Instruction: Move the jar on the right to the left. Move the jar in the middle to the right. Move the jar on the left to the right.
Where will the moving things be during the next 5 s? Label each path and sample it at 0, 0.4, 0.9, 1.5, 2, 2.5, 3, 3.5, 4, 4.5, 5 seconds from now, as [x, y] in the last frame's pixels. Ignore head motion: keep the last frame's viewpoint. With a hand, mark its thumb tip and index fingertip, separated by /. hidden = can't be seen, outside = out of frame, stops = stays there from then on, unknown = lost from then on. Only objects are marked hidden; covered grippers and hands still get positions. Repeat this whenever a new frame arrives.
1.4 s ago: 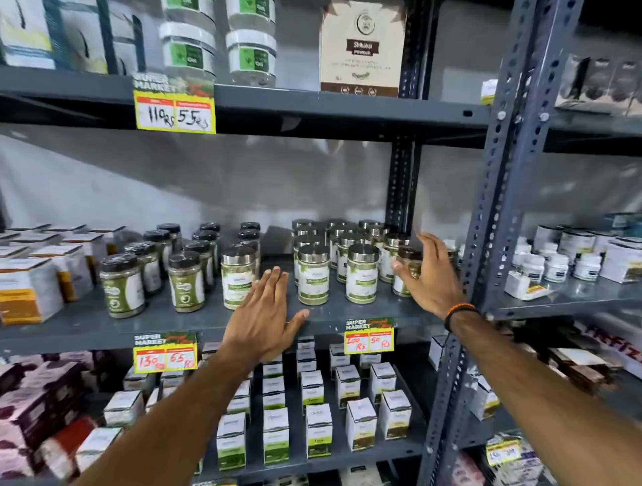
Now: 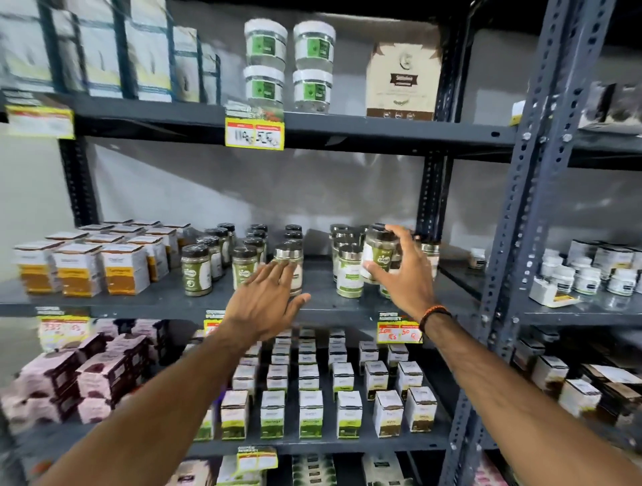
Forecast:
green jar with dark lid: [378, 253] [282, 269] [259, 278] stops
silver-lidded jar with white and green label: [290, 265] [290, 265] [290, 265] [290, 265] [290, 265] [290, 265] [289, 266] [337, 242] [436, 247] [436, 272] [435, 274]
left hand: [307, 291]/[291, 262] [201, 295]/[185, 273] [179, 308]/[169, 295] [180, 306]/[170, 291] [180, 305]/[170, 292] [180, 306]/[170, 291] [179, 305]/[168, 288] [224, 273]/[207, 241] [342, 282]/[323, 255] [347, 302]/[327, 288] [346, 303]/[326, 292]
right hand: [364, 263]/[388, 226] [272, 279]/[292, 240] [248, 293]/[275, 250] [252, 302]/[269, 283] [251, 304]/[268, 288] [282, 274]/[303, 240] [279, 282]/[296, 243] [328, 259]/[347, 215] [424, 257]/[447, 216] [427, 287]/[444, 249] [420, 299]/[442, 281]

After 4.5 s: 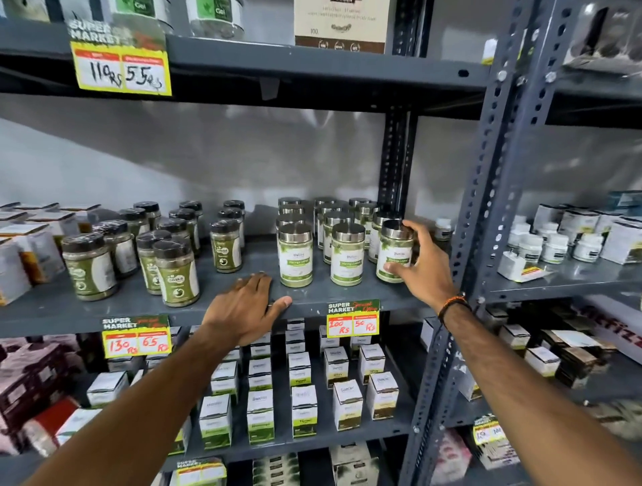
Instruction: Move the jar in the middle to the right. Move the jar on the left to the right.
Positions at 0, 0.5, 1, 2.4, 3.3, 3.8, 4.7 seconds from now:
green jar with dark lid: [177, 272] [177, 272] [177, 272] hidden [183, 271] [209, 268] [223, 260]
left hand: [289, 296]/[267, 278] [287, 296]/[267, 282] [288, 296]/[266, 282] [196, 262]/[174, 218] [68, 314]/[57, 290] stops
right hand: [385, 270]/[404, 224] [378, 284]/[404, 260] [385, 278]/[397, 264] [251, 255]/[278, 227] [168, 290]/[189, 236] [184, 291]/[220, 253] [198, 288]/[223, 281]

